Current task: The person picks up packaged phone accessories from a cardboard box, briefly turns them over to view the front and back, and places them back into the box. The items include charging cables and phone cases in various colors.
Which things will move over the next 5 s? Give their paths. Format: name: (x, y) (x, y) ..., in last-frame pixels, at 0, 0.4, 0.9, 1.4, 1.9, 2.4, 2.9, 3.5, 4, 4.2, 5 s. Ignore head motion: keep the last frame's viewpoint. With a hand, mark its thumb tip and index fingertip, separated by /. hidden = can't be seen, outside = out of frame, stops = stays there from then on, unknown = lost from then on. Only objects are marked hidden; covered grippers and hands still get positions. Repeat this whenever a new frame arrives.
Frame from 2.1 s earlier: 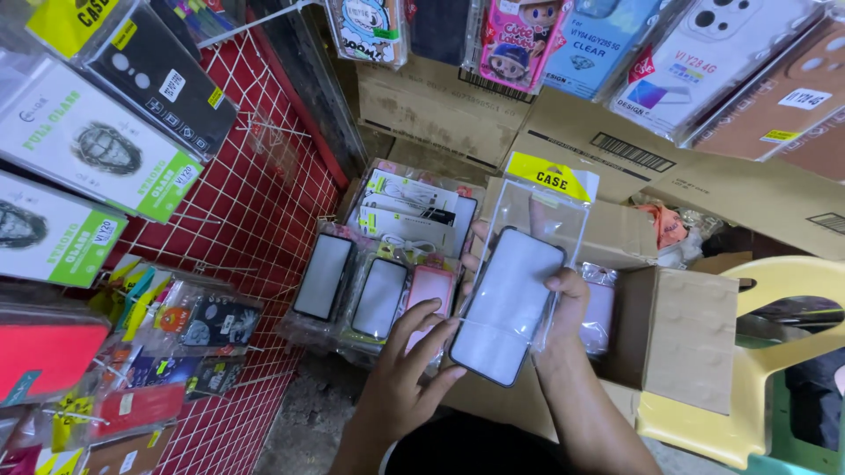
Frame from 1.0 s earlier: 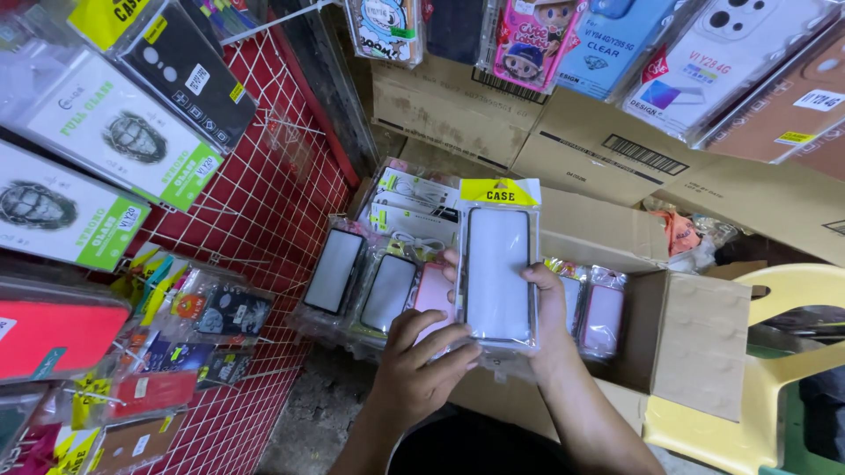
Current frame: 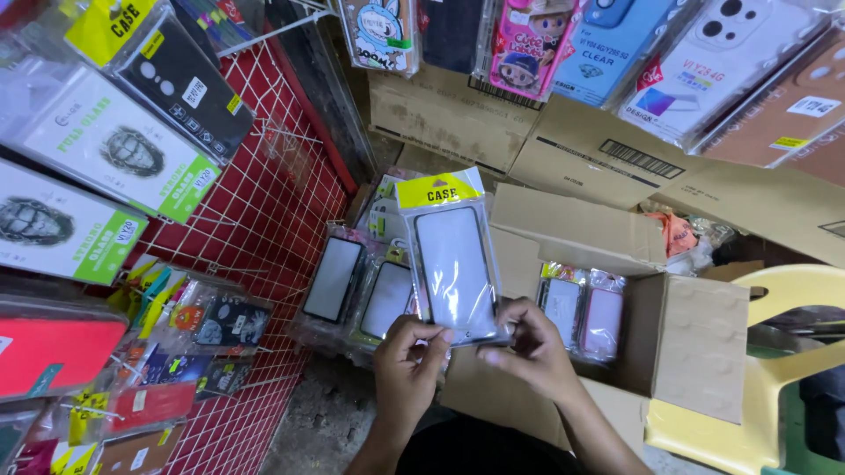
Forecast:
black-edged phone case: (456, 274) (464, 275) (462, 286) (470, 285) (470, 290) (452, 289) (467, 291) (558, 321) (560, 296) (562, 290) (566, 312)
clear bag with yellow CASE header: (452, 257) (462, 267) (460, 277) (467, 274) (468, 278) (448, 278) (465, 279) (559, 313) (561, 290) (562, 282) (566, 304)
left hand: (446, 332)/(441, 333) (448, 336)/(443, 333) (450, 334)/(453, 326) (456, 344)/(456, 334) (457, 346)/(456, 339) (445, 335)/(446, 322) (446, 335)/(447, 321) (544, 332)/(540, 327) (548, 300)/(546, 294) (544, 297)/(540, 276) (524, 342)/(527, 332)
right hand: (488, 354)/(504, 317) (491, 327)/(513, 335) (477, 344)/(506, 264) (472, 337)/(484, 276) (470, 322)/(478, 303) (483, 333)/(476, 305) (489, 341)/(487, 313) (614, 350)/(625, 330) (667, 375)/(669, 363) (666, 380)/(668, 371) (552, 331)/(552, 323)

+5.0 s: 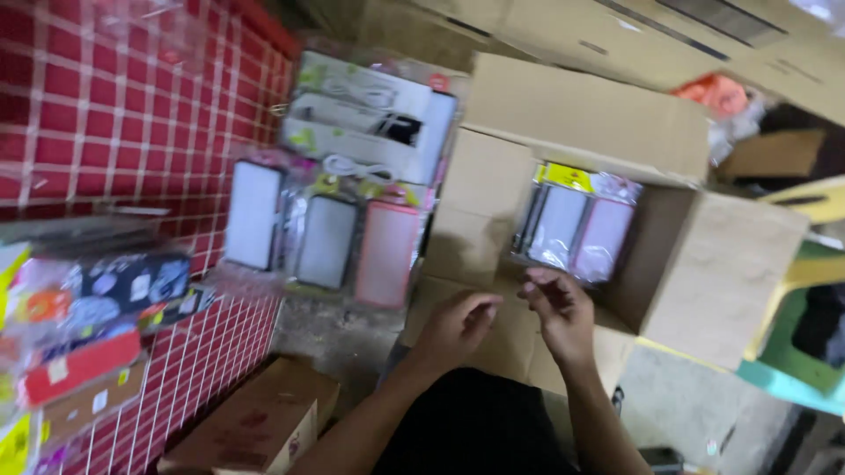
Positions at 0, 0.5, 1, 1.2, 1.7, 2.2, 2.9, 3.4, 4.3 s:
pink phone case: (387, 253) (387, 253) (401, 264) (410, 266) (426, 257) (402, 310) (376, 366) (368, 345) (399, 289)
clear bag with pink tab: (388, 245) (388, 245) (404, 256) (412, 256) (436, 233) (477, 166) (452, 208) (450, 216) (455, 194)
left hand: (492, 311)/(498, 295) (345, 338)/(340, 313) (388, 333)/(353, 310) (394, 341)/(357, 309) (392, 379)/(332, 308) (368, 421)/(305, 363) (329, 470)/(288, 416) (328, 452)/(274, 403) (365, 415)/(276, 383)
right hand: (532, 286)/(534, 274) (404, 295)/(410, 279) (415, 291)/(409, 294) (425, 297)/(415, 292) (437, 313)/(425, 276) (474, 302)/(436, 244) (451, 258)/(426, 247) (453, 271)/(427, 264) (420, 307)/(408, 272)

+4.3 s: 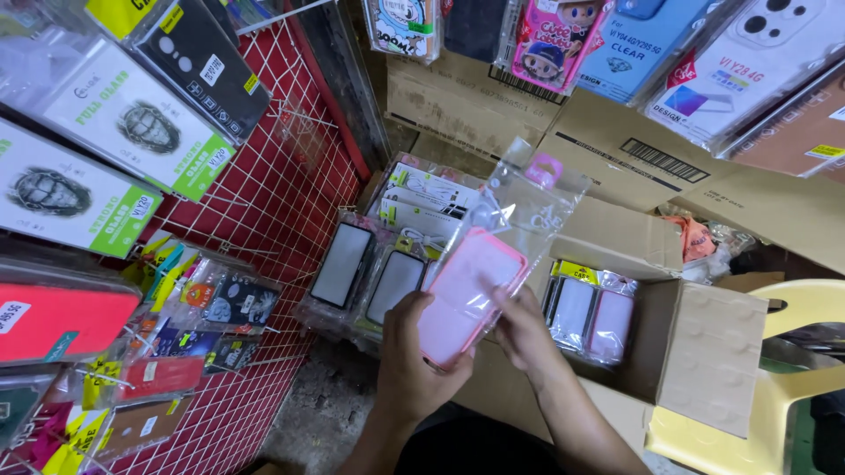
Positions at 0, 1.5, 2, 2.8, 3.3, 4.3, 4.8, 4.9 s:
pink phone case: (469, 297) (500, 270) (493, 279) (486, 272) (481, 277) (488, 288) stops
clear bag with pink tab: (508, 237) (500, 265) (494, 266) (489, 259) (482, 268) (490, 276) stops
left hand: (464, 349)/(427, 293) (495, 373)/(496, 309) (488, 353)/(497, 331) (473, 324)/(462, 292) (472, 327)/(468, 309) (477, 339)/(473, 325) (476, 328)/(472, 309) (472, 317)/(469, 306)
right hand: (497, 289)/(481, 277) (536, 285)/(474, 242) (527, 290)/(463, 260) (492, 335)/(511, 262) (487, 329)/(495, 278) (490, 302)/(489, 300) (493, 320)/(493, 289) (499, 321)/(498, 287)

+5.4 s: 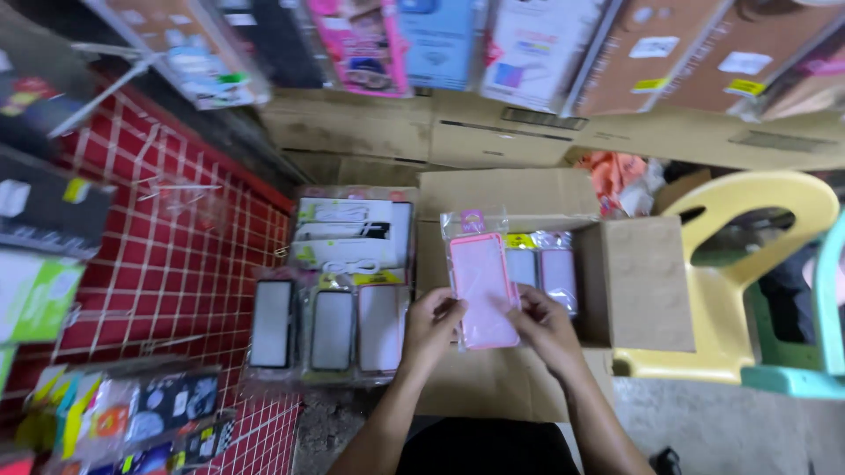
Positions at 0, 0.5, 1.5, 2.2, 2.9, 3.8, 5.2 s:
pink phone case: (483, 290) (548, 286) (570, 277) stops
clear bag with pink tab: (481, 280) (548, 277) (570, 271) stops
black-edged phone case: (333, 329) (333, 329) (333, 329) (333, 329) (333, 329) (337, 335) (374, 379)
clear bag with green tab: (333, 322) (333, 322) (333, 322) (333, 322) (333, 322) (344, 324) (424, 243)
left hand: (464, 305)/(462, 299) (533, 288)/(529, 287) (516, 303)/(515, 291) (343, 405)/(341, 392) (353, 373)/(312, 351) (352, 374)/(306, 352) (358, 436)/(329, 374)
right hand: (508, 317)/(505, 293) (617, 304)/(625, 287) (555, 289)/(553, 279) (403, 352)/(414, 338) (401, 351)/(413, 349) (366, 331)/(358, 339) (449, 251)/(419, 248)

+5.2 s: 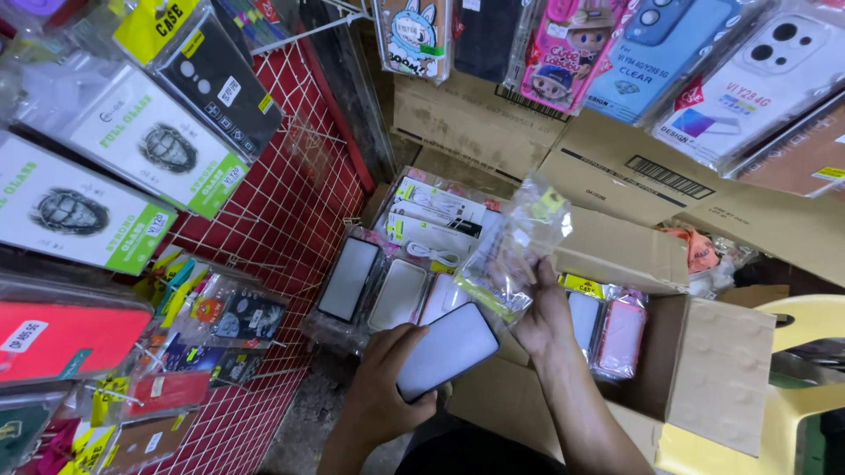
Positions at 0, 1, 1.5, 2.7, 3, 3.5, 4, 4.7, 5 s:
black-edged phone case: (446, 351) (444, 343) (447, 340) (454, 323) (456, 317) (456, 315) (484, 330) (484, 309) (471, 284)
clear bag with green tab: (515, 248) (520, 232) (518, 238) (557, 214) (545, 208) (557, 237) (560, 250) (487, 257) (474, 273)
left hand: (431, 392)/(422, 327) (423, 382)/(424, 317) (426, 377)/(427, 315) (448, 373)/(424, 310) (460, 369)/(429, 306) (455, 367)/(414, 294) (485, 379)/(417, 323) (471, 382)/(459, 338) (466, 355)/(461, 317)
right hand: (548, 260)/(518, 249) (512, 275)/(496, 273) (524, 276)/(500, 280) (530, 292)/(501, 297) (516, 296)/(490, 309) (495, 322)/(477, 339) (529, 334)/(499, 254) (517, 273)/(455, 266) (499, 295)/(450, 291)

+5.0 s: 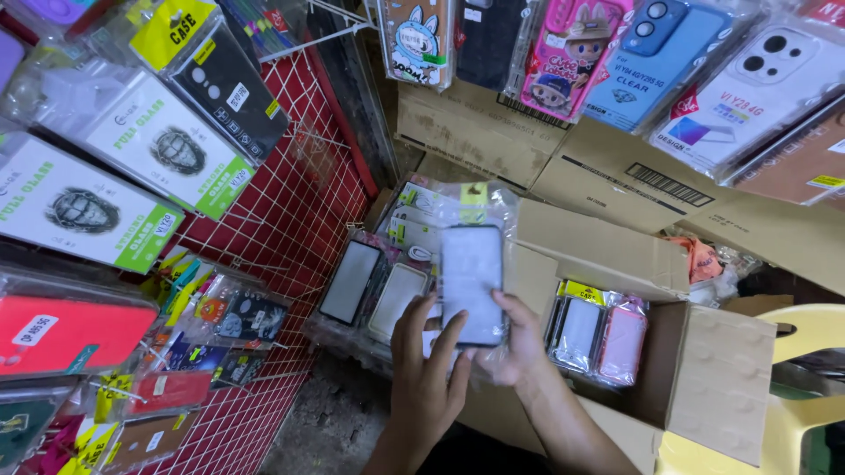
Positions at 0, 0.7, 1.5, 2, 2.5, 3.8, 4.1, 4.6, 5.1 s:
black-edged phone case: (473, 285) (474, 281) (474, 291) (472, 300) (479, 298) (478, 310) (471, 308) (473, 308) (503, 311)
clear bag with green tab: (475, 274) (476, 281) (478, 286) (473, 289) (483, 284) (478, 298) (471, 297) (473, 297) (507, 301)
left hand: (467, 352)/(462, 314) (481, 414)/(480, 324) (462, 348)/(468, 339) (464, 354)/(464, 350) (460, 346)/(434, 327) (468, 348)/(466, 332) (459, 342)/(457, 327) (462, 345)/(460, 328) (482, 322)/(480, 307)
right hand: (500, 294)/(452, 291) (507, 294)/(470, 285) (484, 387)/(514, 298) (498, 348)/(501, 353) (495, 348)/(536, 289) (488, 319)/(506, 331) (510, 300)/(494, 316) (484, 335)/(487, 320) (513, 339)/(518, 326)

